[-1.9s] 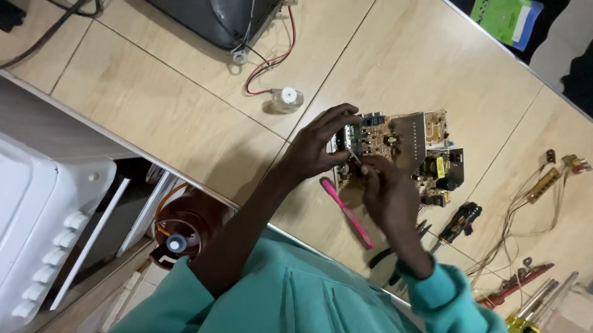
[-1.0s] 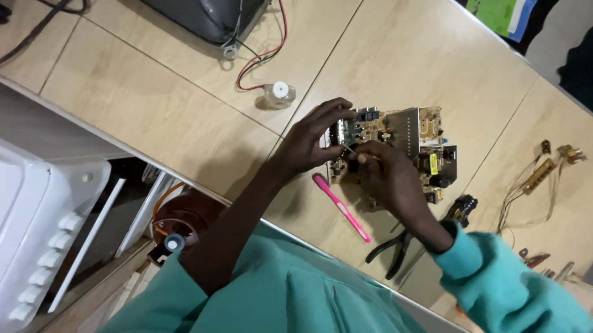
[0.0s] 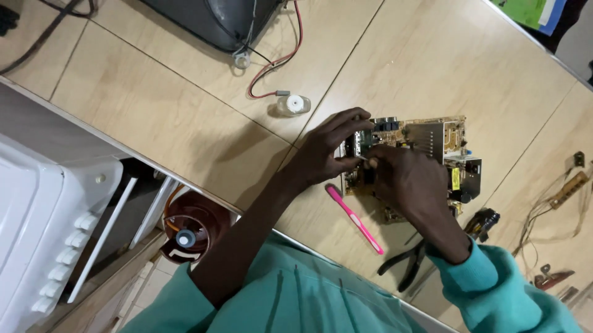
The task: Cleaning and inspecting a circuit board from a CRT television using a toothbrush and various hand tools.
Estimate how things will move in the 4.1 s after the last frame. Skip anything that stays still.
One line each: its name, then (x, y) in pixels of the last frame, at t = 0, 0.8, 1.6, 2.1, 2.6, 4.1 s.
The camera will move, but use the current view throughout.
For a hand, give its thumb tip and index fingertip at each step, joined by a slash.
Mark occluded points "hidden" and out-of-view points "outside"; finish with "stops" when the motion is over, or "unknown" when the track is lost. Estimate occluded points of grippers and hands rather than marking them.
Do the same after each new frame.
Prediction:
TV circuit board with heatsink: (412, 165) (407, 169) (414, 179) (423, 179) (422, 177) (409, 178)
thin metal pick tool: (362, 158) (358, 159) (430, 224) (397, 200) (376, 177) (362, 162)
left hand: (361, 161)/(374, 125) (347, 160)/(373, 127) (362, 164)/(375, 124) (368, 170)/(365, 133) (368, 168)/(370, 132) (360, 160)/(366, 129)
right hand: (377, 171)/(366, 158) (359, 172)/(367, 162) (429, 242)/(408, 225) (402, 220)/(396, 199) (388, 200)/(373, 177) (376, 192)/(358, 164)

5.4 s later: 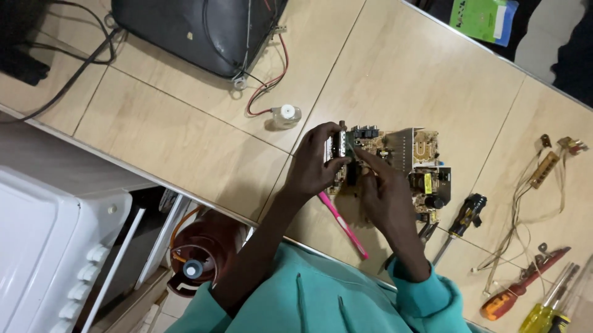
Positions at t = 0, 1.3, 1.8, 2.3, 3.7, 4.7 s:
thin metal pick tool: (353, 148) (348, 161) (355, 164) (344, 160) (349, 143) (355, 143)
left hand: (350, 160)/(339, 128) (347, 163)/(348, 129) (345, 159)/(349, 127) (340, 161)/(346, 129) (335, 161)/(340, 129) (335, 161)/(334, 129)
right hand: (371, 179)/(351, 152) (360, 189)/(346, 164) (368, 176)/(352, 158) (358, 188)/(345, 162) (339, 151)/(350, 148) (348, 153)/(346, 144)

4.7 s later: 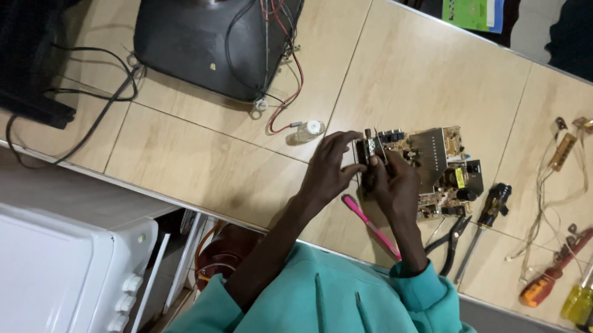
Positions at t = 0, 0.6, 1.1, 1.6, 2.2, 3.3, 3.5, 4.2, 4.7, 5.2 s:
left hand: (362, 169)/(359, 138) (367, 162)/(364, 158) (369, 162)/(361, 159) (361, 157)/(360, 153) (363, 155)/(355, 156) (373, 160)/(364, 157) (370, 158)/(363, 158) (368, 150)/(365, 141) (361, 150)/(368, 140) (359, 150)/(366, 141)
right hand: (376, 160)/(372, 152) (381, 158)/(375, 154) (384, 156)/(376, 153) (383, 157)/(379, 153) (384, 157)/(378, 155) (384, 157)/(379, 158) (383, 157)/(377, 158) (385, 159)/(378, 157) (396, 161)/(387, 152) (372, 165)/(372, 160)

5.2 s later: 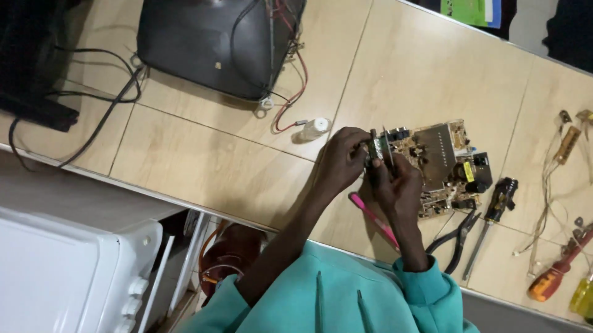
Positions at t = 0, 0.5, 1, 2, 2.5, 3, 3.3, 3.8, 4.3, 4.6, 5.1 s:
TV circuit board with heatsink: (426, 169) (423, 167) (422, 166) (430, 172) (435, 173) (435, 172) (449, 167) (493, 182) (513, 191) (518, 200) (501, 198)
thin metal pick tool: (388, 148) (390, 151) (390, 153) (394, 154) (400, 173) (402, 173) (447, 169) (526, 204) (566, 248) (567, 258) (519, 232)
rectangular metal shield cover: hidden hidden hidden hidden hidden hidden hidden (473, 205) (504, 241) (505, 260) (473, 230)
left hand: (365, 145)/(371, 136) (365, 146)/(374, 138) (365, 146)/(374, 140) (371, 143)/(380, 138) (380, 145)/(381, 144) (382, 144)/(383, 140) (412, 139)/(420, 134) (469, 170)/(490, 166) (506, 203)/(540, 200) (507, 220)/(556, 220) (537, 255)/(480, 174)
right hand: (377, 161)/(378, 155) (375, 159)/(376, 152) (378, 161)/(377, 153) (384, 167)/(382, 160) (387, 173)/(383, 167) (391, 174)/(387, 168) (432, 177)/(424, 169) (501, 212)/(485, 202) (532, 248)/(502, 234) (526, 264)/(498, 252) (491, 239)/(465, 237)

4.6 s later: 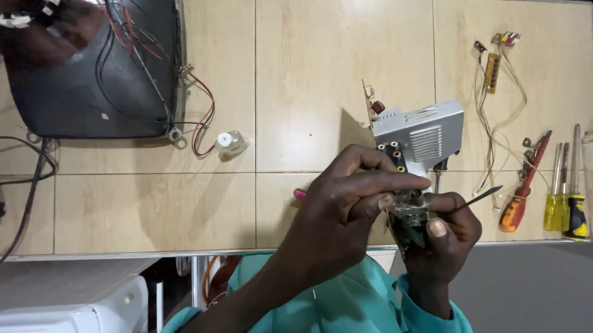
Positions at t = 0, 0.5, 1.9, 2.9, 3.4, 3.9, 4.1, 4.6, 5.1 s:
TV circuit board with heatsink: (404, 162) (387, 165) (364, 169) (366, 168) (366, 168) (368, 169) (388, 166) (401, 179) (403, 185)
thin metal pick tool: (473, 201) (427, 189) (352, 177) (343, 185) (343, 186) (382, 196) (399, 200) (404, 209) (412, 214)
rectangular metal shield cover: (408, 225) (372, 205) (322, 191) (316, 192) (316, 192) (333, 205) (352, 208) (345, 222) (354, 226)
left hand: (382, 190)/(421, 177) (398, 223)/(353, 150) (341, 213)/(317, 144) (340, 207)/(316, 144) (340, 207)/(316, 145) (354, 226)/(334, 152) (359, 236)/(355, 155) (360, 241)/(369, 165) (350, 246)/(372, 170)
right hand: (435, 221)/(420, 212) (398, 205)/(387, 207) (352, 198)/(342, 189) (341, 202)/(333, 193) (339, 203)/(331, 192) (353, 213)/(349, 207) (368, 221)/(366, 219) (366, 237)/(369, 225) (369, 236)/(380, 239)

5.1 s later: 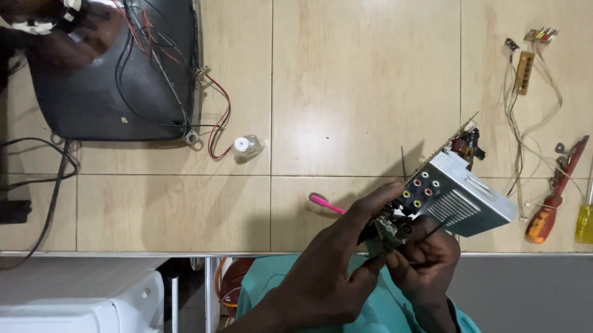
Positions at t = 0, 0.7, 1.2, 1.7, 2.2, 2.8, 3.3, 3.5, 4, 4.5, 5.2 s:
TV circuit board with heatsink: (431, 199) (403, 171) (392, 161) (388, 157) (386, 157) (371, 182) (366, 184) (362, 183) (357, 166) (364, 159) (348, 155)
thin metal pick tool: (437, 228) (413, 192) (377, 165) (390, 153) (391, 159) (491, 115) (448, 121) (496, 117) (329, 155) (340, 140) (385, 153)
rectangular metal shield cover: (377, 240) (364, 198) (344, 180) (361, 172) (360, 169) (450, 150) (436, 127) stops
small shiny metal shield plate: hidden hidden hidden hidden hidden hidden hidden hidden (307, 172) (313, 171) (371, 170)
left hand: (374, 264)/(400, 186) (360, 226)/(363, 150) (342, 208)/(346, 138) (385, 221)/(355, 138) (381, 205)/(359, 142) (349, 201)/(336, 152) (321, 193)/(311, 155) (319, 196)/(310, 159) (318, 190)/(302, 137) (323, 182)/(320, 144) (311, 168)/(297, 132)
right hand: (391, 250)/(402, 251) (381, 209)/(385, 202) (363, 193)/(363, 185) (383, 182)/(377, 170) (367, 182)/(376, 178) (467, 150)/(457, 178) (432, 139)/(438, 138) (466, 140)/(465, 139) (319, 176)/(317, 167) (323, 171)/(323, 168) (374, 178)/(378, 175)

